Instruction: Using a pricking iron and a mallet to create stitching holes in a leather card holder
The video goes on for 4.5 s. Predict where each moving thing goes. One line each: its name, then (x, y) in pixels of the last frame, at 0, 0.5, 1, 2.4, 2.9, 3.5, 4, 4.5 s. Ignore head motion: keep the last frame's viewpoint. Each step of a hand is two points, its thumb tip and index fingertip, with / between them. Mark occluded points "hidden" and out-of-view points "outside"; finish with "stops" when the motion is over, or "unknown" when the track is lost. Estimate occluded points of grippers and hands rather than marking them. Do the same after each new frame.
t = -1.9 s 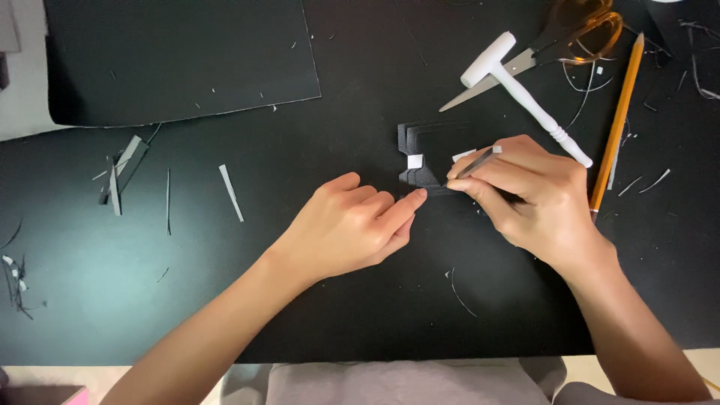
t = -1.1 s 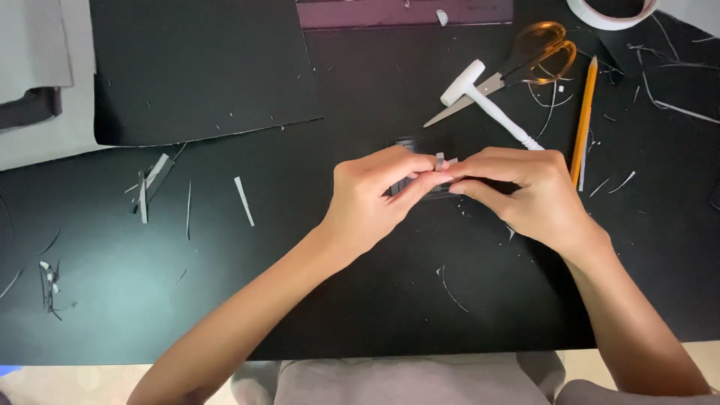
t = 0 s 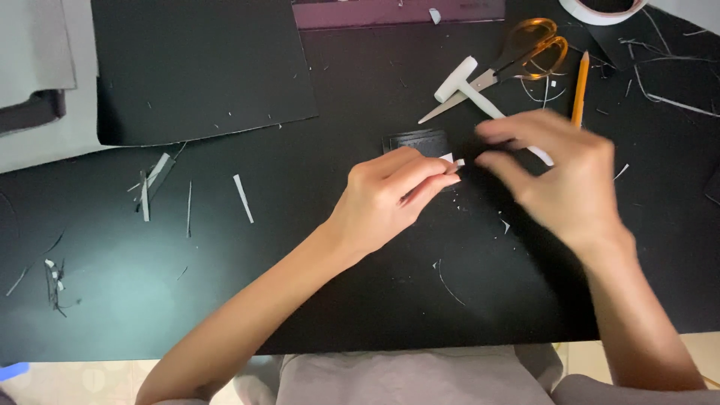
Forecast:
white mallet: (487, 107) (526, 91) (507, 180) (514, 179) (548, 165) outside (537, 159) outside
right hand: (478, 161)/(480, 136) (559, 141)/(557, 142) (556, 250)/(556, 237) (568, 240)/(566, 233) (592, 241)/(595, 238) (711, 217)/(666, 221) (602, 240)/(612, 236) (629, 268)/(618, 263)

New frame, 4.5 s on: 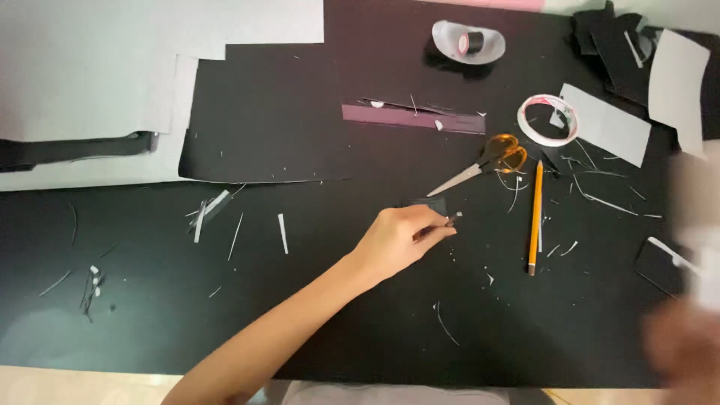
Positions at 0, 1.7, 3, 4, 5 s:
metal pricking iron: (451, 219) (453, 218) (448, 227) (459, 207) (452, 209)
white mallet: (702, 231) (573, 194) (494, 198) stops
left hand: (453, 227)/(447, 222) (454, 229)/(439, 230) (421, 265)/(427, 240) (416, 254)/(417, 238) (411, 243)/(415, 238)
right hand: (585, 295)/(578, 296) (599, 243)/(591, 260) (440, 228)/(435, 225) (447, 223)/(444, 223) (444, 223)/(448, 228)

